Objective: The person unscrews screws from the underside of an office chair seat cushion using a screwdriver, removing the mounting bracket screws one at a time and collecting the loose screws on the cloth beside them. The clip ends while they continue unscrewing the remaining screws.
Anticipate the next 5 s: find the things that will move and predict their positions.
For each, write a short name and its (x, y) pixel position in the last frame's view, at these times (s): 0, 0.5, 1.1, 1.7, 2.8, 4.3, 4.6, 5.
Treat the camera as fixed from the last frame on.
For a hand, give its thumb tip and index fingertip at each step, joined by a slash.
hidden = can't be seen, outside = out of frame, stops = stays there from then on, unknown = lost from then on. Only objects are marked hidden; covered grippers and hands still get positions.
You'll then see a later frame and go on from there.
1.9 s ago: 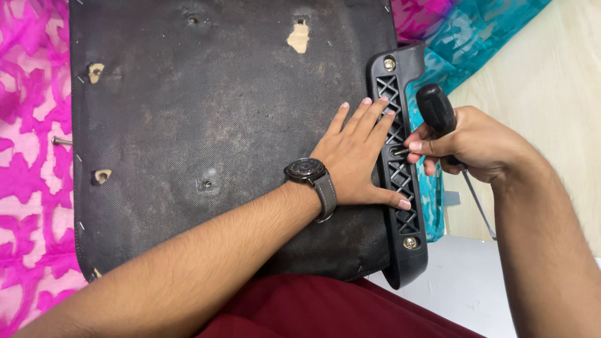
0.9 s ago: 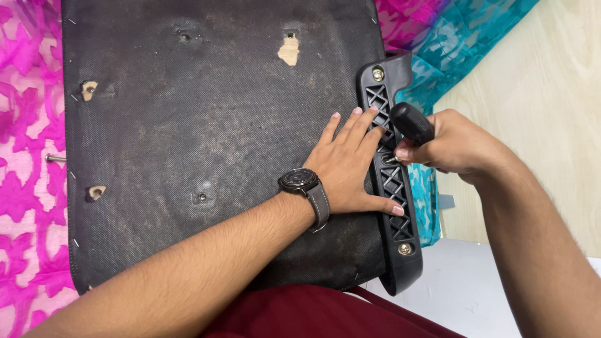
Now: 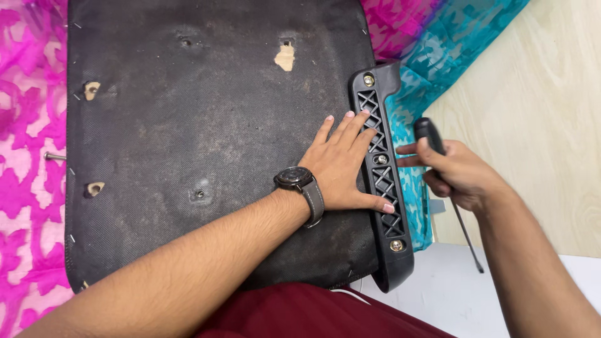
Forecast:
black-handled screwdriver: (446, 183) (518, 136) (507, 114) (509, 109) (515, 51) (504, 40) (514, 47) (506, 57)
silver screw: (382, 160) (382, 160) (383, 158) (384, 157) hidden (396, 156) (399, 160) (402, 160)
left hand: (390, 214)/(369, 126) (381, 215)/(382, 144) (380, 216)/(379, 140) (378, 215)/(378, 140) (441, 108)/(434, 108) (457, 97)/(454, 91) (475, 110)/(456, 92) (466, 114)/(442, 96)
right hand: (411, 146)/(407, 157) (590, 93)/(572, 128) (560, 67)/(559, 105) (518, 63)/(530, 89) (587, 24)/outside (553, 14)/outside (561, 30)/outside (538, 44)/outside

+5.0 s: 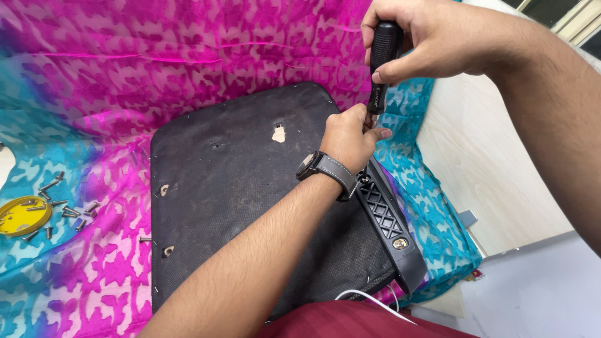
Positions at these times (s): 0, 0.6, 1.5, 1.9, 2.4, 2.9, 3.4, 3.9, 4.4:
black-handled screwdriver: (378, 92) (377, 91) (375, 101) (364, 104) (376, 98) (387, 97) (389, 89) (385, 84) (387, 94)
left hand: (389, 132)/(369, 128) (387, 128)/(370, 128) (375, 138)/(376, 138) (371, 139)/(371, 140) (367, 143)/(372, 140) (385, 142)/(383, 134) (408, 106)/(389, 110) (402, 101)/(385, 96) (408, 108)/(386, 102)
right hand: (376, 82)/(364, 51) (373, 79)/(363, 50) (360, 71)/(380, 64) (334, 67)/(336, 60) (363, 68)/(373, 48) (383, 56)/(393, 46) (376, 59)/(389, 43) (373, 67)/(385, 43) (377, 72)/(382, 44)

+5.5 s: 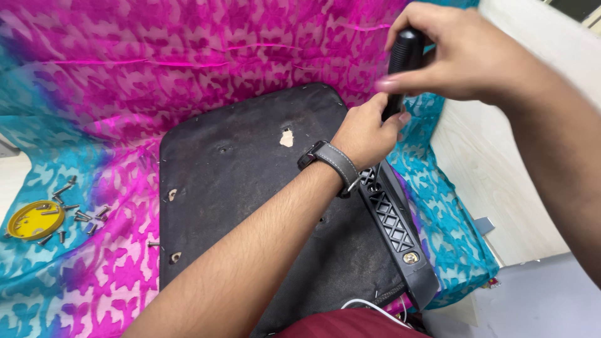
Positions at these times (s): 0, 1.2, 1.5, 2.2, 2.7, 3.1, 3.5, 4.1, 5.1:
black-handled screwdriver: (393, 99) (377, 93) (367, 101) (377, 93) (387, 88) (387, 89) (394, 86) (377, 87) (361, 97)
left hand: (413, 117)/(401, 111) (396, 109)/(390, 121) (399, 102)/(394, 106) (409, 106)/(388, 119) (412, 112)/(380, 108) (410, 117)/(388, 110) (412, 106)/(399, 93) (398, 96)/(386, 94) (393, 91)/(386, 92)
right hand: (384, 83)/(382, 56) (346, 55)/(355, 68) (346, 45)/(348, 73) (365, 28)/(357, 48) (362, 21)/(378, 48) (364, 20)/(375, 49) (378, 32)/(384, 63) (361, 18)/(363, 55) (340, 35)/(348, 59)

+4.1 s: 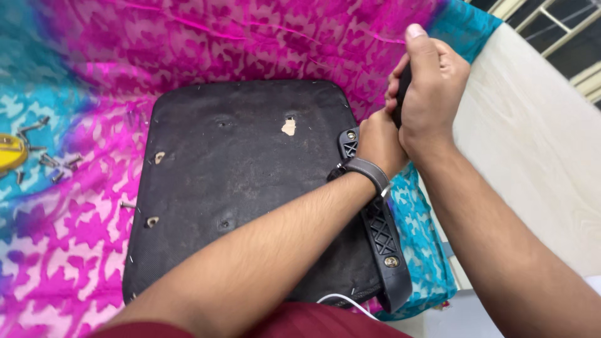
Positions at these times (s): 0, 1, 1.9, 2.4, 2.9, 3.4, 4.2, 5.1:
black-handled screwdriver: (400, 108) (383, 114) (402, 117) (411, 104) (408, 110) (388, 113) (409, 119) (399, 102)
left hand: (412, 121)/(401, 117) (410, 116)/(402, 115) (418, 133)/(408, 141) (425, 118)/(422, 120) (417, 125)/(417, 129) (411, 123)/(407, 130) (420, 130)/(407, 130) (416, 141)/(403, 144)
right hand: (411, 38)/(400, 74) (387, 49)/(386, 73) (420, 36)/(402, 74) (450, 23)/(422, 60) (437, 34)/(417, 68) (416, 36)/(405, 84) (461, 40)/(416, 87) (432, 31)/(408, 67)

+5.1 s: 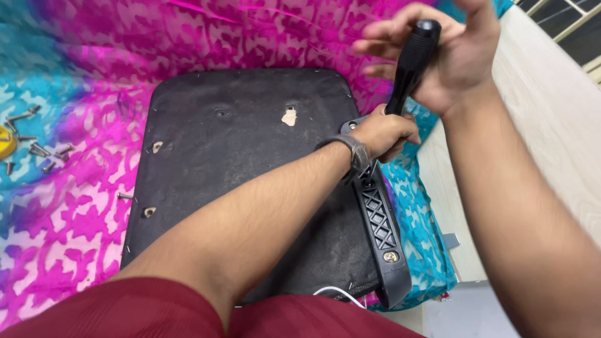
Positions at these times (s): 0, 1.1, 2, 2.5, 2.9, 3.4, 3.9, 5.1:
black-handled screwdriver: (400, 94) (512, 195) (425, 240) (422, 260) (419, 259) (425, 250) (423, 256) (475, 150)
silver screw: (368, 182) (378, 194) stops
black plastic armrest bracket: (371, 193) (371, 193) (388, 203) (378, 210) (380, 210) (387, 204) (390, 206) (375, 195)
left hand: (418, 134)/(405, 137) (329, 181)/(316, 160) (403, 248)/(358, 186) (392, 233)/(370, 164) (395, 239)/(372, 166) (393, 231)/(371, 166) (393, 233)/(373, 166) (393, 231)/(368, 168)
right hand: (433, 18)/(408, 57) (528, 140)/(527, 155) (391, 198)/(396, 208) (385, 203)/(384, 212) (390, 205)/(387, 212) (390, 201)/(389, 215) (391, 203)/(385, 212) (526, 99)/(523, 120)

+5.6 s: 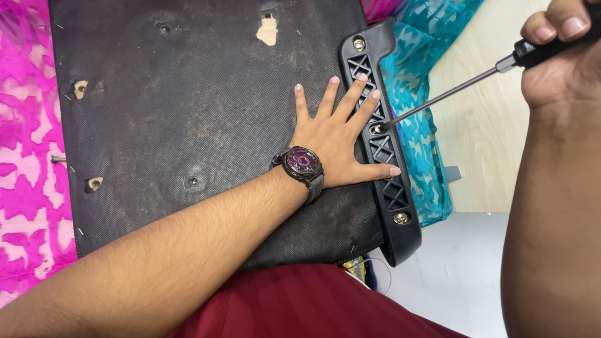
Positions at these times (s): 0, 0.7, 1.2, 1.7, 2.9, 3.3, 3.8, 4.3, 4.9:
black-handled screwdriver: (507, 64) (483, 81) (500, 78) (508, 67) outside outside outside outside (338, 115)
left hand: (395, 176)/(372, 92) (396, 173)/(371, 92) (395, 171)/(371, 89) (395, 171)/(371, 87) (443, 57)/(429, 58) (439, 56)/(432, 57) (432, 56)/(425, 62) (427, 58)/(424, 69) (358, 125)/(335, 152)
right hand: outside/(596, 22) outside/(552, 22) outside/(587, 18) outside outside outside outside unknown

